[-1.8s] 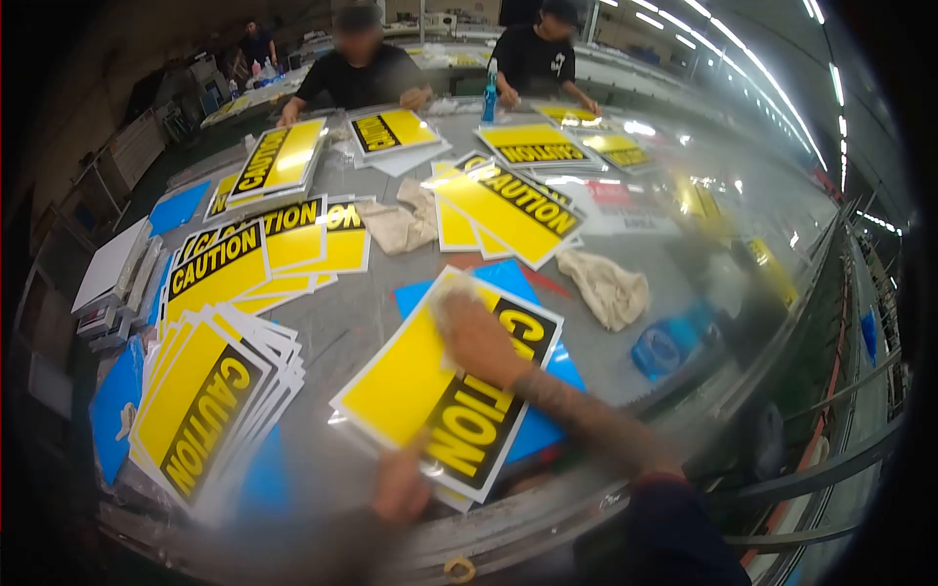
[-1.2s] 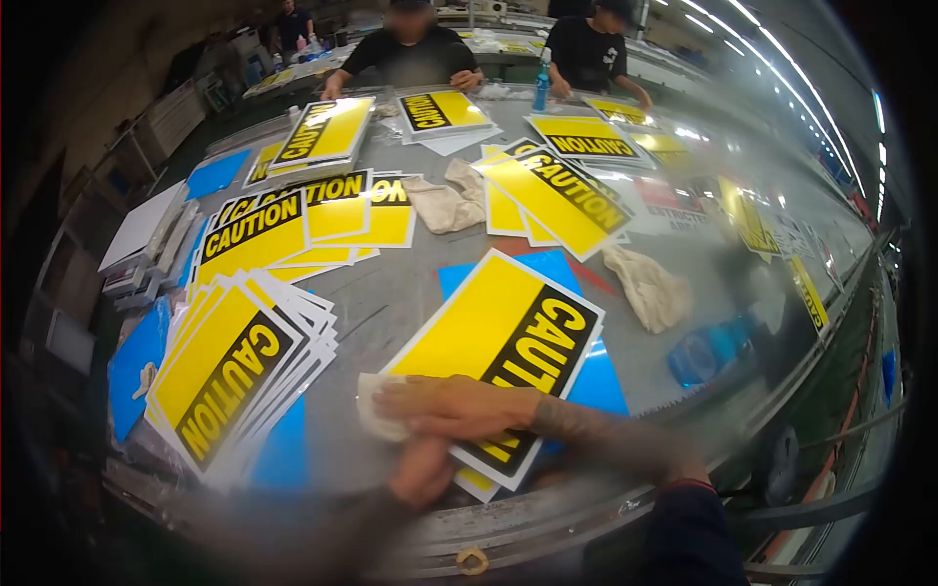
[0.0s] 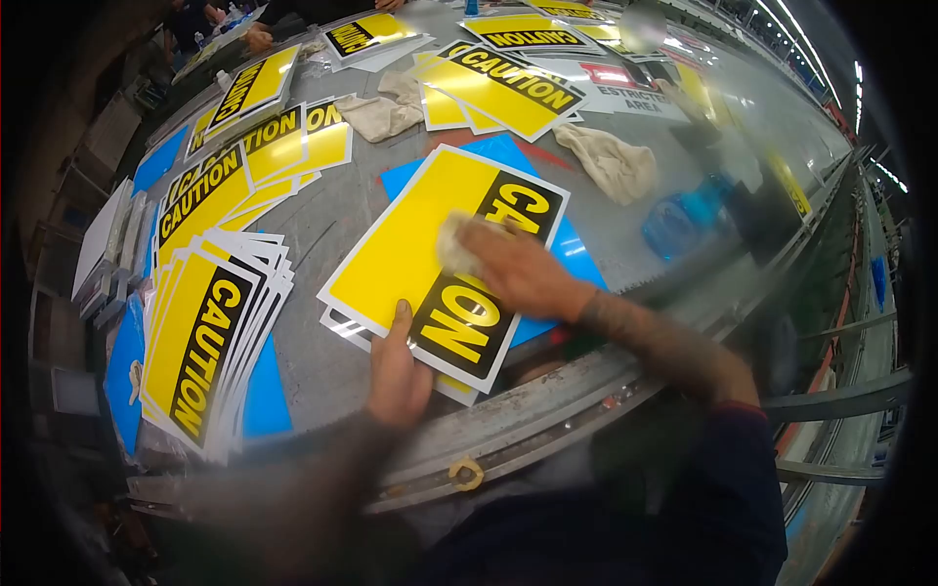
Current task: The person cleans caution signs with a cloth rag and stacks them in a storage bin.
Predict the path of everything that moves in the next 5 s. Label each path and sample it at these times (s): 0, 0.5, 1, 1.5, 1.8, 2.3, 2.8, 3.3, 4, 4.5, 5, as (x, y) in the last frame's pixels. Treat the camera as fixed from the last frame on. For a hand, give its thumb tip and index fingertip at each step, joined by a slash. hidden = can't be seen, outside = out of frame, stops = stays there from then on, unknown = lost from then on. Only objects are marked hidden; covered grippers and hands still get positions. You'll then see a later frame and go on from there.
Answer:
yellow caution sign: (447, 264) (237, 264) (203, 337) stops
yellow caution sign: (451, 388) (451, 388) (451, 388) (451, 388) (451, 388) (466, 261) (471, 256) (344, 160) (403, 278) (400, 266) (397, 261)
beige cloth rag: (459, 245) (533, 161) (514, 172) (490, 200) (487, 200) (486, 198) (483, 187) (583, 141) (544, 258) stops
blue spray bottle: (683, 220) (683, 220) (683, 220) (683, 220) (683, 220) (683, 220) (683, 220) (683, 220) (683, 220) (667, 212) (622, 259)
left hand: (400, 302)/(417, 291) (161, 345)/(155, 332) (243, 361)/(210, 337) (336, 305)/(326, 314) (410, 220)/(394, 202) (420, 174)/(397, 177) (441, 149)/(426, 146) (230, 247)/(207, 224) (376, 351)/(385, 342) (394, 336)/(401, 317) (409, 354)/(404, 324)
right hand: (481, 273)/(462, 238) (540, 188)/(534, 162) (527, 195)/(518, 163) (496, 231)/(483, 197) (495, 234)/(485, 201) (499, 232)/(491, 200) (508, 212)/(497, 184) (600, 144)/(594, 118) (600, 258)/(606, 207) (656, 166)/(644, 136) (545, 229)/(549, 208)

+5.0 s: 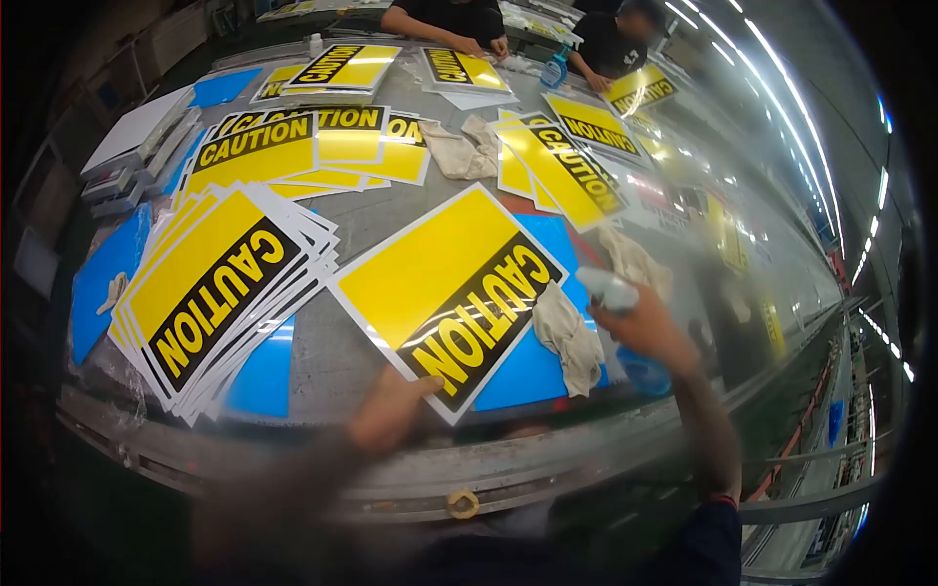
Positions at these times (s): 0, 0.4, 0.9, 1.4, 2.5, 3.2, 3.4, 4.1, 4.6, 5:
beige cloth rag: (567, 337) (567, 337) (567, 337) (567, 337) (467, 307) (447, 311) (528, 257) (532, 241) (467, 272) (417, 323)
blue spray bottle: (638, 355) (590, 347) (637, 345) (676, 328) stops
right hand: (591, 314)/(596, 298) (543, 302)/(543, 273) (614, 281)/(613, 269) (710, 286)/(713, 277) (493, 329)/(479, 302) (481, 341)/(462, 310) (540, 293)/(538, 263) (533, 276)/(531, 248) (486, 311)/(478, 278) (450, 355)/(422, 329)

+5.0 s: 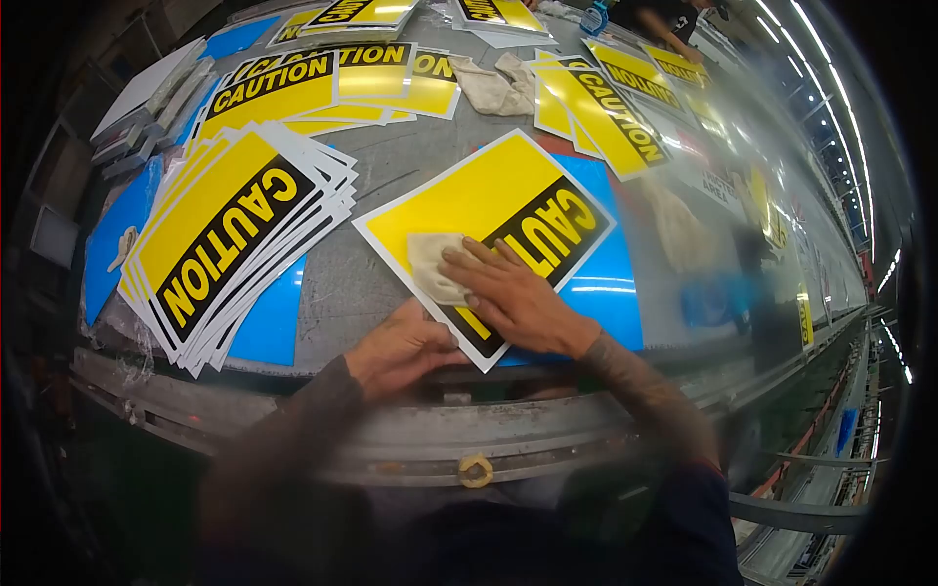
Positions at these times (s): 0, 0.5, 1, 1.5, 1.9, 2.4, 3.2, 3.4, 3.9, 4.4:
beige cloth rag: (438, 265) (546, 241) (503, 334) (506, 280) (489, 218) (494, 181) (433, 192) (500, 140) (501, 140) (375, 247)
left hand: (457, 342)/(468, 290) (462, 328)/(473, 292) (474, 332)/(483, 302) (472, 334)/(474, 297) (468, 331)/(466, 296) (477, 329)/(475, 292) (467, 325)/(473, 288) (464, 326)/(470, 293) (463, 328)/(473, 293) (460, 315)/(461, 296)
right hand: (473, 303)/(444, 272) (578, 280)/(558, 243) (527, 358)/(511, 331) (533, 320)/(517, 285) (515, 261)/(498, 230) (512, 219)/(499, 189) (463, 206)/(448, 188) (502, 157)/(496, 142) (497, 165)/(489, 146) (409, 269)/(380, 247)

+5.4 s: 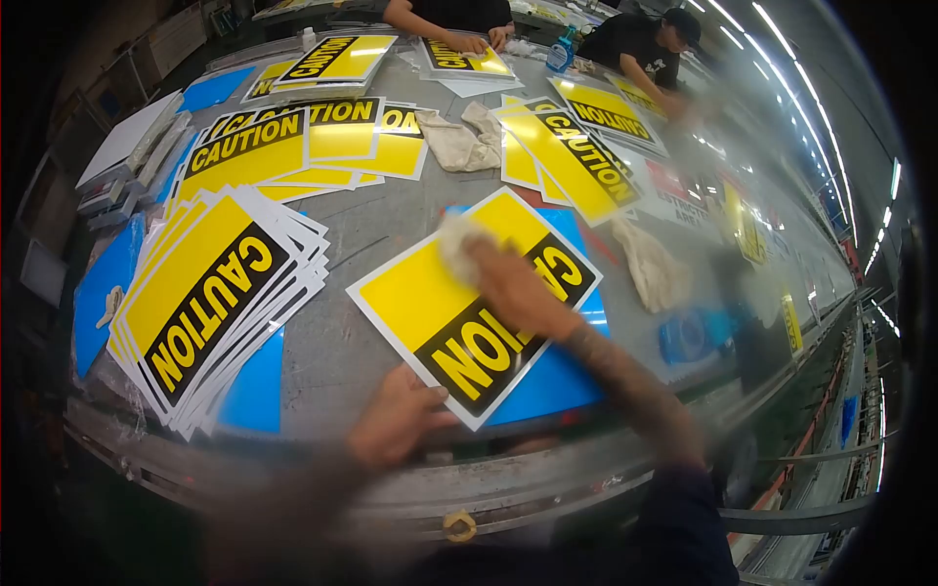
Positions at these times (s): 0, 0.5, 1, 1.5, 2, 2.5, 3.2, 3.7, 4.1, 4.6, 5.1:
beige cloth rag: (462, 246) (426, 324) (525, 271) (471, 340) (477, 262) (546, 245) (532, 257) (484, 318) (496, 345) (475, 322) (500, 280)
left hand: (450, 387)/(455, 364) (446, 390)/(453, 362) (449, 385)/(451, 367) (444, 389)/(449, 367) (447, 387)/(451, 370) (448, 391)/(450, 370) (454, 394)/(451, 369) (455, 395)/(456, 372) (457, 397)/(458, 374) (455, 396)/(457, 373) (454, 407)/(455, 371)
right hand: (479, 282)/(467, 247) (454, 367)/(433, 325) (547, 298)/(535, 267) (504, 318)/(485, 326) (494, 290)/(477, 259) (549, 270)/(543, 238) (540, 279)/(531, 255) (504, 346)/(483, 321) (515, 380)/(499, 351) (486, 356)/(468, 322) (511, 312)/(504, 276)

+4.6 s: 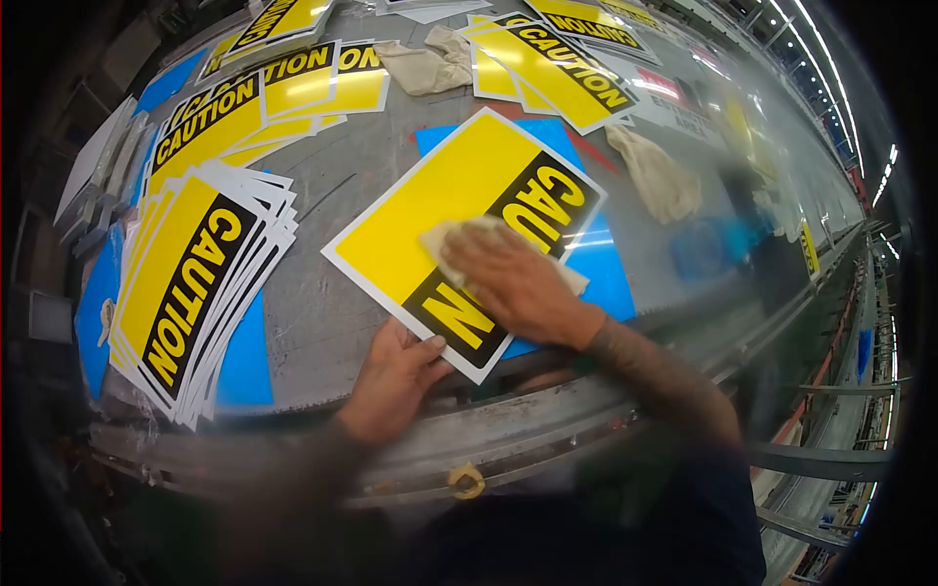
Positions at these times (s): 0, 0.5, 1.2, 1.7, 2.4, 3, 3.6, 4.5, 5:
yellow caution sign: (466, 239) (462, 237) (460, 225) (464, 229) (459, 233) (474, 239) (467, 205) (477, 207) (470, 213)
beige cloth rag: (457, 249) (481, 200) (405, 160) (379, 192) (433, 152) (477, 302) (398, 277) (519, 131) (489, 112)
left hand: (443, 337)/(445, 310) (444, 349)/(443, 308) (443, 338)/(439, 301) (444, 343)/(443, 305) (444, 347)/(442, 307) (379, 285)/(431, 281) (405, 300)/(416, 292) (422, 294)/(426, 295) (416, 305)/(422, 301)
right hand: (475, 286)/(449, 250) (499, 233)/(485, 194) (413, 177)/(404, 151) (387, 227)/(375, 193) (440, 179)/(436, 143) (495, 268)/(474, 272) (421, 296)/(400, 253) (534, 149)/(521, 118) (484, 134)/(477, 107)

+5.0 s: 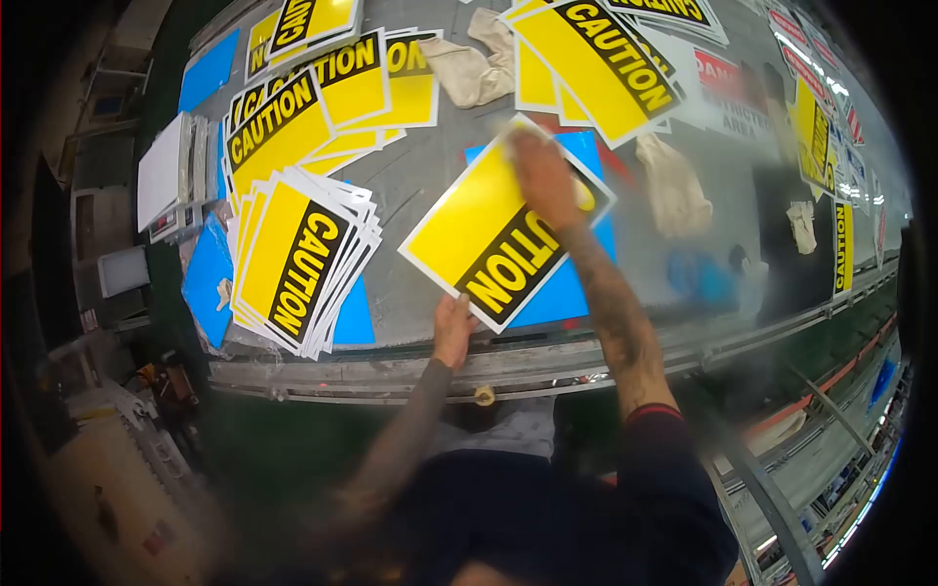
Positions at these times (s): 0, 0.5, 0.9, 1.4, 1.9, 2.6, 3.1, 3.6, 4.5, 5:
yellow caution sign: (506, 223) (506, 232) (453, 243) (279, 281) (284, 286) (291, 292) (284, 301) hidden hidden hidden
beige cloth rag: (523, 142) (542, 144) (610, 192) (588, 225) stops
stack of yellow caution signs: (302, 264) (302, 264) (302, 264) (294, 269) (301, 270) (309, 282) (298, 273) (315, 325) (305, 320) (284, 308)
left hand: (465, 293)/(470, 285) (467, 292)/(473, 281) (411, 319)/(414, 300) (279, 333)/(271, 329) (261, 324)/(255, 326) (251, 330)/(256, 323) (241, 349)/(234, 340) (266, 402)/(253, 402) (260, 380)/(228, 370) (241, 372)/(211, 339)
right hand: (517, 168)/(512, 141) (533, 170)/(537, 145) (595, 184)/(600, 158) (324, 230)/(326, 195) (295, 217)/(321, 178) (305, 221)/(343, 206) (326, 185)/(352, 168) (346, 220)/(337, 211) (354, 217)/(328, 237) (302, 227)/(293, 228)

